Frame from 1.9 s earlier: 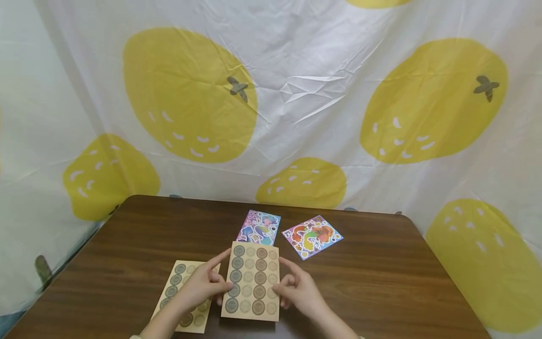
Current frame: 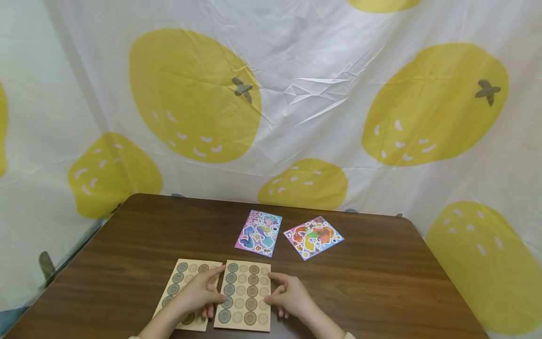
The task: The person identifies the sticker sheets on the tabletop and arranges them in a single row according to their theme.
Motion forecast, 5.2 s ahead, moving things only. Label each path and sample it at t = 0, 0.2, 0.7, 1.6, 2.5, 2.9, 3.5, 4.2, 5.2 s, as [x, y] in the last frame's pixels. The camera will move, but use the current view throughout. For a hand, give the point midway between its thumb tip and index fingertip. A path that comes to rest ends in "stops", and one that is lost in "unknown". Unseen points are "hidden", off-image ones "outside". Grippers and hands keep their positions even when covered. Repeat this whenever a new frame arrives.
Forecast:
left hand: [233, 276] [233, 275] [234, 280] [236, 280] [236, 279] [235, 280] [238, 274] [236, 250] [238, 221]
right hand: [269, 279] [269, 280] [269, 281] [268, 282] [269, 282] [269, 282] [273, 274] [279, 255] [283, 235]

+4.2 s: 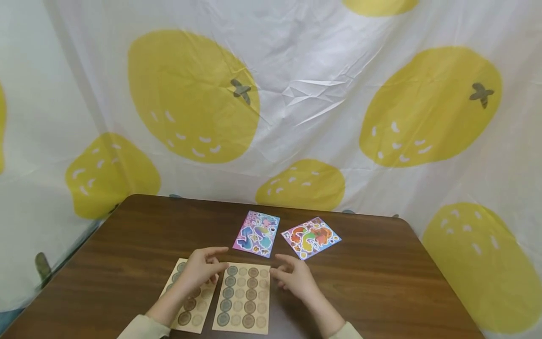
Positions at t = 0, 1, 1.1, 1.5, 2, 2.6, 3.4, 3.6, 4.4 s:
left hand: [234, 250] [236, 222] [238, 221] [242, 222] [244, 223] [247, 225] [251, 225] stops
right hand: [277, 256] [281, 236] [280, 235] [280, 234] [278, 233] [276, 231] [275, 231] [274, 230] [270, 231]

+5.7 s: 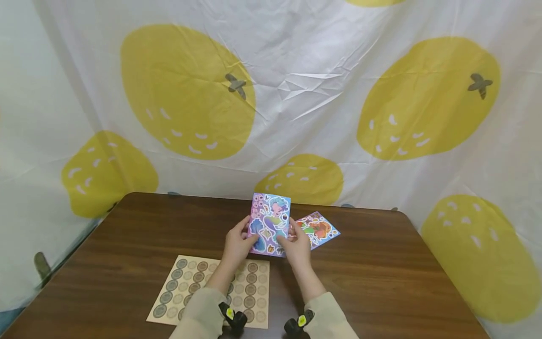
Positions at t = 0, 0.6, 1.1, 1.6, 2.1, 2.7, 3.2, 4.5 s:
blue-haired mermaid sticker sheet: [269, 224] [280, 231] [289, 239] [301, 251] [310, 261] [320, 278] [320, 288] [320, 295]
left hand: [258, 222] [267, 225] [275, 231] [285, 239] [293, 249] [300, 262] [300, 271] [299, 279]
right hand: [286, 225] [299, 227] [310, 234] [321, 242] [329, 253] [336, 263] [336, 273] [334, 280]

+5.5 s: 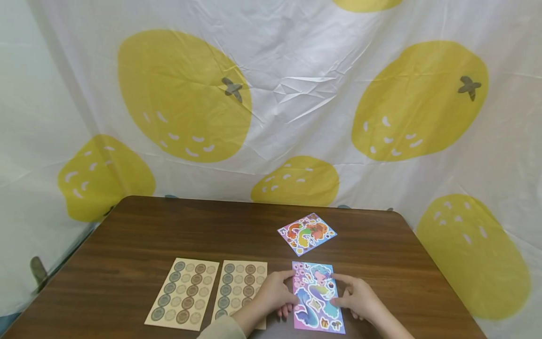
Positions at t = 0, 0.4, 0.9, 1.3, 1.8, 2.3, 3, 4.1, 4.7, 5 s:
left hand: [298, 281] [300, 282] [300, 282] [301, 281] [305, 273] [296, 241] [293, 226] [291, 220] [293, 223] [294, 224]
right hand: [329, 281] [329, 281] [328, 281] [328, 281] [334, 270] [336, 249] [330, 236] [322, 232] stops

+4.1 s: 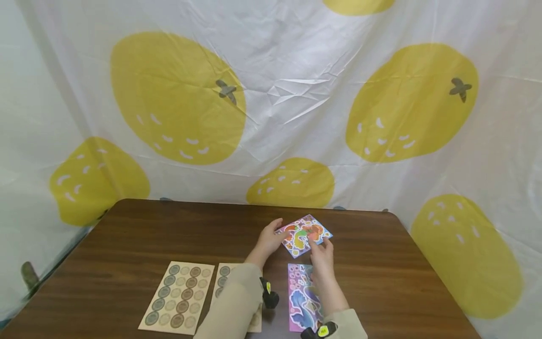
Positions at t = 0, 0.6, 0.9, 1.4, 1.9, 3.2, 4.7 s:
left hand: [287, 222] [289, 224] [290, 225] [292, 230] [293, 231] [296, 230] [300, 233]

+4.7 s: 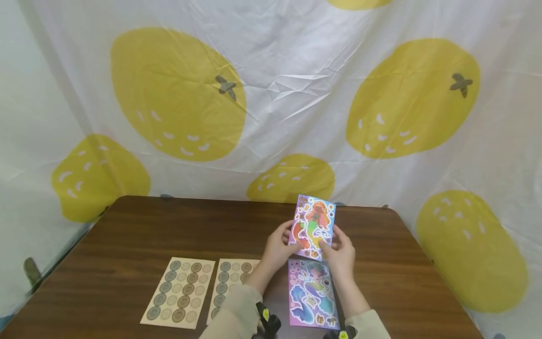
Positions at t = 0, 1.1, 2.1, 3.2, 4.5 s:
orange-haired mermaid sticker sheet: [313, 227] [327, 245] [355, 273] [363, 289] [361, 297]
left hand: [300, 229] [313, 238] [334, 261] [341, 281] [337, 288]
right hand: [327, 230] [343, 238] [370, 260] [377, 279] [372, 286]

